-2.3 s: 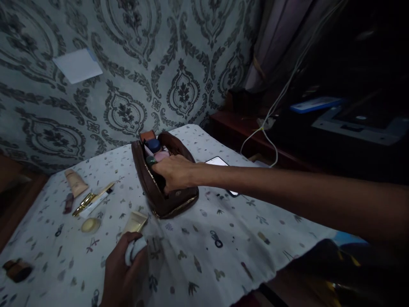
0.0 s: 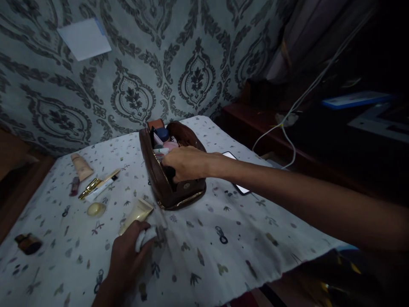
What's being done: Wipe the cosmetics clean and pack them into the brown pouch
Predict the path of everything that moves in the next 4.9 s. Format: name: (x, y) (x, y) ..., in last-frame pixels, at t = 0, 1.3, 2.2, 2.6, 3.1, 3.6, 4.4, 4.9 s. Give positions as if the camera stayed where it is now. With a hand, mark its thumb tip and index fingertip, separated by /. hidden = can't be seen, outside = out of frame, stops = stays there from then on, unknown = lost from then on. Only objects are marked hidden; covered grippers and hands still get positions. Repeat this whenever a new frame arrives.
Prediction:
cream cosmetic tube with white cap: (138, 215) (138, 215) (125, 217) (163, 229) (184, 131) (172, 144) (175, 151) (177, 157)
crumpled white wipe: (146, 237) (144, 238) (106, 252) (130, 225) (157, 194) (155, 198) (152, 199) (151, 198)
left hand: (149, 234)/(150, 228) (148, 235)/(149, 230) (118, 243)/(114, 223) unknown
right hand: (175, 180)/(166, 174) (179, 179)/(169, 176) (128, 259)/(125, 246) (139, 269)/(130, 251) (164, 159)/(164, 146) (158, 155)/(159, 159) (162, 165)/(162, 160) (166, 181)/(162, 159)

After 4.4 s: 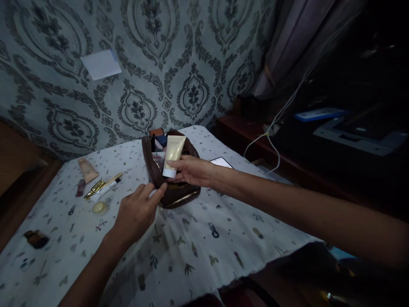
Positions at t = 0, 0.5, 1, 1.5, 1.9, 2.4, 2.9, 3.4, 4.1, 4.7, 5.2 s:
cream cosmetic tube with white cap: (173, 154) (175, 159) (171, 166) (172, 166) (184, 150) (161, 128) (156, 126) (157, 130) (154, 142) (154, 140) (147, 133)
crumpled white wipe: (153, 194) (152, 193) (151, 194) (151, 194) (152, 194) (151, 192) (150, 191) (149, 184) (148, 174) (149, 175) (125, 127)
left hand: (151, 197)/(165, 184) (150, 197)/(165, 186) (149, 197)/(166, 186) (150, 197)/(166, 186) (152, 196)/(166, 185) (152, 195)/(168, 184) (150, 194)/(168, 182) (140, 175)/(154, 164) (141, 177)/(155, 162) (141, 177)/(156, 162) (140, 121)/(135, 99)
right hand: (163, 164)/(162, 160) (165, 176)/(162, 160) (167, 183)/(163, 171) (168, 182)/(164, 169) (171, 160)/(168, 152) (156, 138)/(158, 133) (153, 133)/(154, 131) (154, 139)/(155, 131) (154, 142)/(157, 144) (158, 137)/(157, 142) (152, 105)/(160, 114)

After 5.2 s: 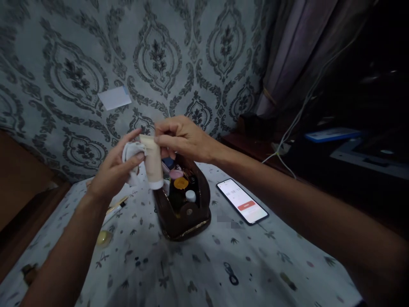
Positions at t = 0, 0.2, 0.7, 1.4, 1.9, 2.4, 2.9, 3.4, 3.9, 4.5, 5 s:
cream cosmetic tube with white cap: (153, 161) (155, 167) (176, 145) (159, 175) hidden hidden hidden hidden hidden hidden hidden
crumpled white wipe: (132, 159) (134, 161) (148, 167) (146, 183) (152, 182) (152, 182) (150, 183) (149, 186) (147, 187) (132, 196) (104, 227)
left hand: (146, 154)/(142, 132) (149, 148)/(142, 146) (154, 170)/(158, 158) (149, 185)/(151, 169) (157, 180)/(158, 169) (157, 182)/(158, 169) (156, 182)/(157, 170) (154, 186)/(155, 173) (155, 188)/(155, 174) (139, 194)/(138, 183) (106, 227)/(107, 215)
right hand: (158, 139)/(166, 148) (155, 141)/(158, 148) (178, 145)/(185, 141) (160, 171)/(160, 162) (165, 166)/(158, 162) (178, 186)/(173, 188) (179, 203)/(174, 198) (179, 200)/(176, 194) (178, 213)/(175, 201) (179, 176)/(178, 177) (198, 190)/(197, 197)

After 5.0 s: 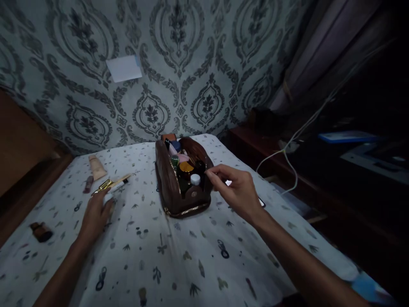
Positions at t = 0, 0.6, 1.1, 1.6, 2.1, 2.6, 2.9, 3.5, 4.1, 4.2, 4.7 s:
small round yellow jar: hidden hidden hidden hidden (114, 223) (119, 217) (119, 217) (120, 216) (117, 215) (116, 214) (123, 215)
crumpled white wipe: (108, 199) (112, 201) (108, 210) (118, 212) (107, 217) (117, 214) (121, 215) (116, 227) stops
left hand: (111, 199)/(110, 188) (110, 207)/(114, 199) (112, 204)/(117, 206) (118, 213)/(128, 199) (110, 208)/(111, 214) (118, 215)/(123, 208) (123, 214)/(130, 205) (115, 205)/(125, 201) (115, 210)/(124, 209) (112, 209)/(122, 211) (113, 206)/(122, 210)
right hand: (208, 172)/(205, 179) (129, 228)/(130, 234) (109, 218)/(115, 212) (118, 212)/(122, 210) (116, 218)/(119, 209) (119, 219)/(128, 206) (117, 232)/(124, 200) (115, 221)/(124, 202) (119, 214)/(122, 208) (117, 217)/(121, 208) (115, 225)/(123, 209)

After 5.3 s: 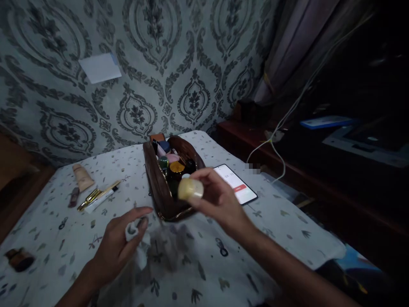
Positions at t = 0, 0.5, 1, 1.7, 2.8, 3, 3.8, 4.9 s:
small round yellow jar: (190, 189) (194, 152) (176, 162) hidden hidden hidden hidden (168, 180)
crumpled white wipe: (138, 238) (180, 217) (177, 218) (178, 218) (177, 219) (176, 219) (178, 218) (173, 230)
left hand: (145, 222)/(151, 211) (171, 218)/(169, 190) (161, 222)/(166, 200) (160, 220)/(169, 197) (160, 220)/(168, 195) (160, 220)/(169, 195) (159, 219)/(171, 199) (159, 235)/(171, 199)
right hand: (184, 200)/(186, 180) (193, 154)/(190, 146) (176, 168)/(172, 158) (172, 177)/(169, 178) (175, 176)/(172, 182) (179, 178)/(176, 185) (170, 175)/(169, 184) (187, 180)/(182, 184)

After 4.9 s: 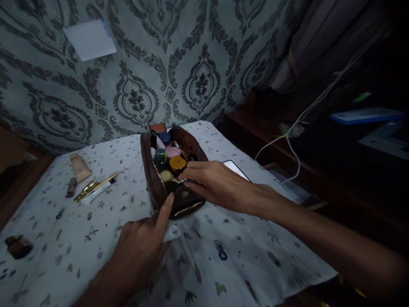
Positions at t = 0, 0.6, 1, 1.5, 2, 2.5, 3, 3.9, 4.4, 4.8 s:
crumpled white wipe: (170, 232) (161, 253) (164, 256) (165, 258) (166, 258) (166, 257) (166, 256) (166, 257) (166, 257) (148, 250)
left hand: (155, 236)/(169, 197) (141, 257)/(161, 224) (145, 263)/(164, 231) (144, 264)/(165, 234) (149, 262)/(166, 235) (152, 262)/(166, 235) (151, 263)/(167, 235) (152, 263)/(167, 236) (151, 263)/(166, 236) (135, 258)/(152, 233)
right hand: (188, 180)/(181, 185) (175, 177)/(170, 182) (173, 174)/(172, 178) (170, 176)/(169, 177) (172, 175)/(167, 177) (174, 178)/(168, 174) (168, 181)/(170, 176) (165, 181)/(163, 177) (166, 180)/(166, 179) (179, 180)/(174, 180)

